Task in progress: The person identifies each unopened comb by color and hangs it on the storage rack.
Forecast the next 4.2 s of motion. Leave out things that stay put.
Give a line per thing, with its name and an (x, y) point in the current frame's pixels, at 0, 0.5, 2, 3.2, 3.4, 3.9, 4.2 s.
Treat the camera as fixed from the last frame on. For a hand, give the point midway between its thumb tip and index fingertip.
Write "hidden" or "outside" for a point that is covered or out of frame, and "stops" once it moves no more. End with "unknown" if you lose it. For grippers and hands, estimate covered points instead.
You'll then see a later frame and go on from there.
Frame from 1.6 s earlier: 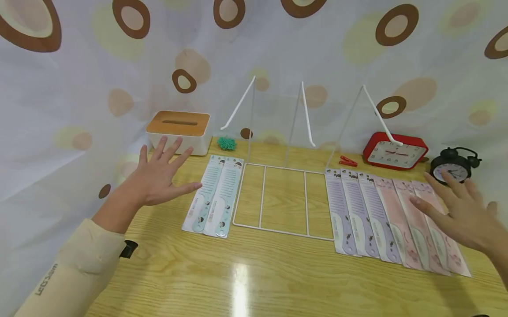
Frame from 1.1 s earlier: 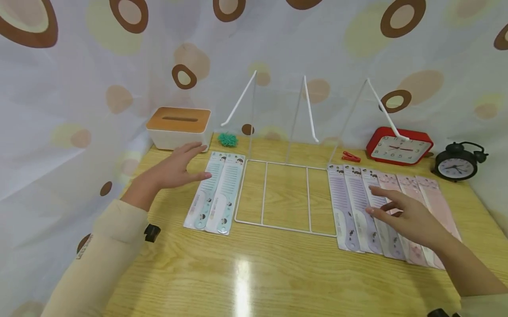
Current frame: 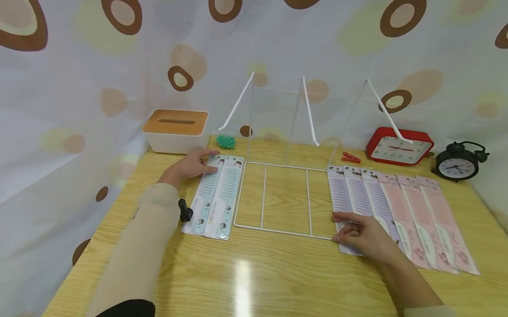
packaged light blue comb: (202, 195) (203, 200) (194, 203) (227, 174) (232, 162) (238, 167) (239, 148)
left hand: (225, 162) (225, 166) (193, 158) (221, 127) (223, 124) (228, 119) (236, 104)

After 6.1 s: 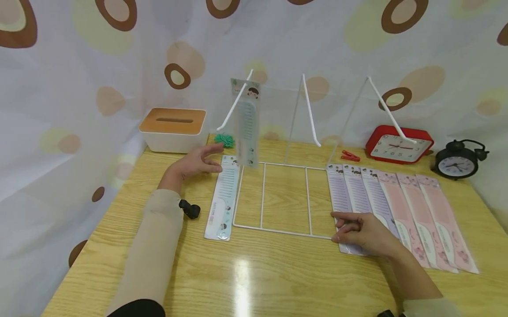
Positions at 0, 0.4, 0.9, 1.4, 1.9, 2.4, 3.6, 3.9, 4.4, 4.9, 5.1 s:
packaged light blue comb: (225, 196) (224, 198) (219, 208) (209, 207) (221, 190) (219, 184) (238, 141) (237, 136) stops
left hand: (230, 158) (232, 163) (221, 171) (212, 162) (209, 146) (213, 140) (234, 111) (229, 127) (242, 199) (249, 210) (247, 210)
right hand: (336, 222) (334, 222) (335, 224) (334, 223) (334, 223) (334, 222) (335, 222) (334, 220) (340, 188) (335, 176) (336, 177)

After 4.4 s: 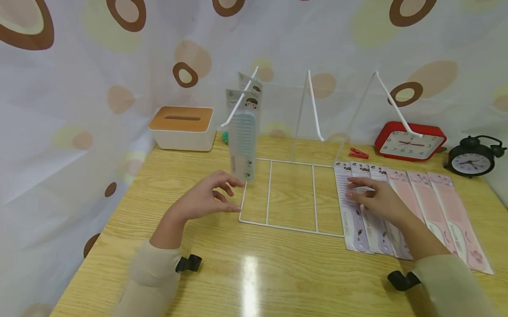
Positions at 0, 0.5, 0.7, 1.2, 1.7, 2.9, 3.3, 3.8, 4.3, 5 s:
packaged purple comb: (350, 206) (350, 206) (351, 206) (352, 206) (354, 211) (345, 219) (329, 203) (316, 188) (306, 147) (297, 119)
left hand: (248, 195) (255, 207) (253, 207) (251, 204) (251, 207) stops
right hand: (348, 186) (343, 174) (343, 174) (343, 174) (352, 165) (366, 167) (351, 157) (334, 144) (325, 112) (319, 91)

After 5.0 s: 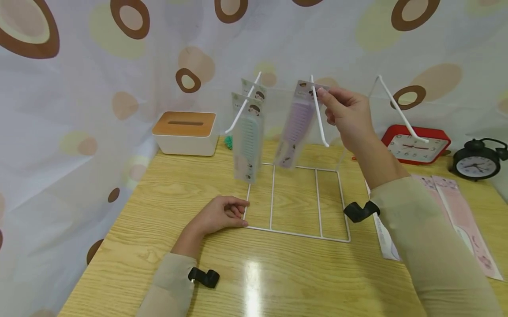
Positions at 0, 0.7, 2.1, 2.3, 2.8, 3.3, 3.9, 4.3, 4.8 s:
packaged purple comb: (383, 233) (383, 233) (383, 233) (382, 213) (378, 214) (380, 217) (378, 220) (362, 213) (331, 198)
right hand: (321, 96) (327, 112) (357, 172) (363, 173) (360, 172) (369, 160) (392, 159) (385, 168) (344, 152)

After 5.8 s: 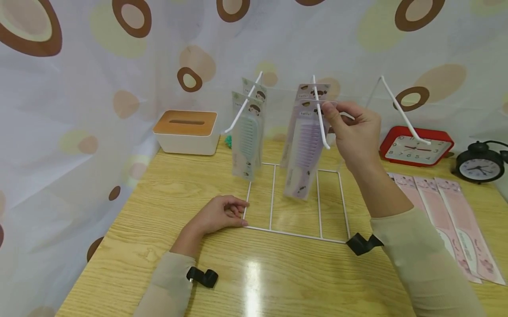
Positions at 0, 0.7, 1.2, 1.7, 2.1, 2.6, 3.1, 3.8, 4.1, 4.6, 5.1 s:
packaged purple comb: (403, 224) (403, 224) (403, 224) (403, 224) (403, 220) (399, 224) (385, 215) (367, 218) (367, 221) (335, 214) (323, 205)
right hand: (325, 109) (336, 129) (361, 149) (381, 163) (382, 171) (378, 169) (385, 156) (393, 164) (379, 167) (349, 147) (338, 145)

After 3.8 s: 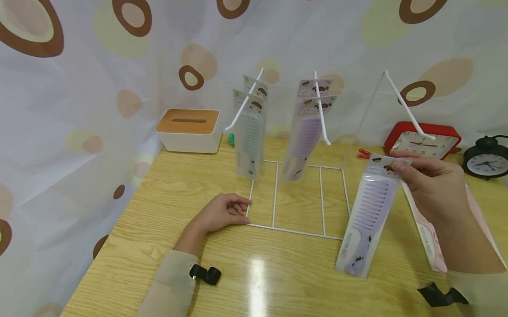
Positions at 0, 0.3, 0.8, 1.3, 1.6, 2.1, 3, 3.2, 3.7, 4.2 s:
packaged purple comb: (370, 215) (369, 218) (335, 212) (324, 202) (321, 187) (312, 169) (309, 161) stops
right hand: (397, 161) (383, 164) (352, 144) (340, 141) (334, 133) (332, 125) (364, 153) (372, 159) (394, 166) (402, 172)

